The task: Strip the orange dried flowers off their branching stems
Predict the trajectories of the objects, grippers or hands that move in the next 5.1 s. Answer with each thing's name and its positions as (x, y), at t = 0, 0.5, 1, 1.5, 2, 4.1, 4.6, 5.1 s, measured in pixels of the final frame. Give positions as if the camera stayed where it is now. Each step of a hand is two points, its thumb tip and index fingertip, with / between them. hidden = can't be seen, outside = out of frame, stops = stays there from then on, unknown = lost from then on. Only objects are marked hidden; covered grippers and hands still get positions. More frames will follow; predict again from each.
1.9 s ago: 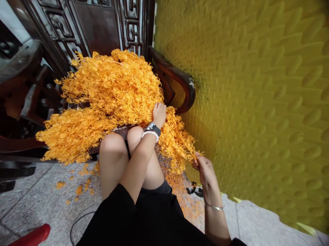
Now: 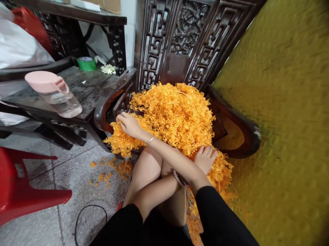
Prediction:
left hand: (211, 157)/(216, 150) (211, 159)/(215, 151) (211, 159)/(215, 152) (213, 161)/(213, 158) (202, 154)/(205, 134) (191, 139)/(184, 121) (209, 144)/(206, 134) (181, 199)/(180, 182)
right hand: (122, 120)/(117, 121) (112, 126)/(113, 124) (111, 133)/(112, 118) (212, 150)/(212, 149) (213, 150)/(220, 159) unknown

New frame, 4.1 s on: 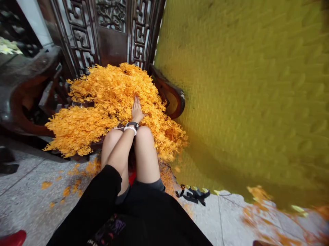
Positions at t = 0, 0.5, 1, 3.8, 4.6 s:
branching orange flower sprig: hidden (222, 142) (136, 152) (116, 177) (124, 67)
bushy orange flower sprig: hidden hidden hidden (177, 64) (171, 118)
left hand: (147, 112)/(138, 98) (153, 107)/(151, 101) (136, 150)/(136, 142) (86, 147)/(95, 159) (68, 33)/(100, 37)

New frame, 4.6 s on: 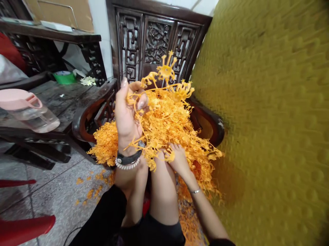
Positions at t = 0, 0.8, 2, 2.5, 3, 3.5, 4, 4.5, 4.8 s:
branching orange flower sprig: (157, 106) (157, 119) (162, 122) (164, 123) (166, 114) (169, 110) (155, 112) (157, 114) (158, 107)
bushy orange flower sprig: (200, 150) (207, 148) stops
left hand: (122, 84)/(143, 87) (156, 100)/(151, 83) (162, 106)/(162, 104) (163, 106)/(161, 119) (162, 103)/(159, 112) (141, 97)/(147, 107) (144, 105)/(153, 112) (158, 114)/(156, 113) (155, 109)/(152, 117)
right hand: (166, 151)/(165, 146) (170, 95)/(158, 97) (164, 108)/(160, 112) (164, 108)/(169, 124) (171, 105)/(173, 124) (167, 110)/(171, 128) (154, 114)/(161, 129) (153, 118)/(154, 124) (159, 114)/(158, 108)

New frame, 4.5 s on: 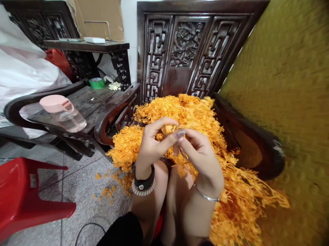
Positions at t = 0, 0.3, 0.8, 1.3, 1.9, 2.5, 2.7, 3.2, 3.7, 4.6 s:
branching orange flower sprig: (181, 131) (183, 123) (192, 129) (220, 145) (204, 137) (204, 139) (208, 146) (208, 143) (195, 149) (201, 173)
left hand: (183, 132)/(179, 130) (179, 127)/(174, 135) (185, 122)/(186, 135) (158, 110)/(162, 136) (186, 132)/(196, 138) (193, 135)/(190, 151) (188, 134)/(187, 154) (194, 130)/(204, 138) (203, 139)/(191, 152) (161, 112)/(162, 133)
right hand: (175, 136)/(175, 144) (184, 132)/(183, 124) (195, 122)/(194, 124) (231, 129)/(222, 142) (214, 129)/(210, 146) (223, 134)/(216, 156) (239, 143)/(219, 163) (230, 134)/(225, 165) (203, 135)/(211, 166) (247, 159)/(231, 175)

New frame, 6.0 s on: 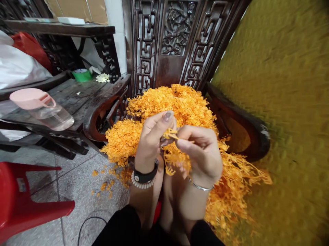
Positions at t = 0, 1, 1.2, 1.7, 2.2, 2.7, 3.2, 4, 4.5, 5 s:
branching orange flower sprig: (173, 140) (203, 138) (202, 140) (196, 151) (211, 193) (219, 172) (214, 169) (207, 164) (211, 153) (174, 138)
left hand: (173, 111)/(168, 134) (203, 135)/(182, 132) (202, 141)/(189, 139) (201, 142)/(193, 144) (211, 135)/(203, 147) (200, 118)/(193, 129) (186, 116)/(182, 118) (203, 156)/(194, 150) (201, 143)/(196, 147) (178, 113)/(171, 127)
right hand: (177, 142)/(185, 151) (231, 111)/(228, 101) (232, 110)/(229, 100) (232, 115)/(239, 123) unknown

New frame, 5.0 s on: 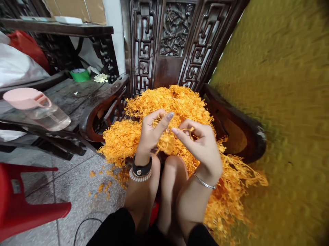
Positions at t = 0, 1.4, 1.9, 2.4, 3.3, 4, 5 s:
branching orange flower sprig: (170, 139) (185, 120) (211, 103) (204, 95) (179, 136) (180, 105) hidden
right hand: (170, 135)/(178, 136) (214, 120)/(206, 131) (210, 113)/(208, 117) (183, 119)/(178, 119) (206, 126)/(197, 142) (183, 123)/(179, 130) (253, 144)/(201, 122)

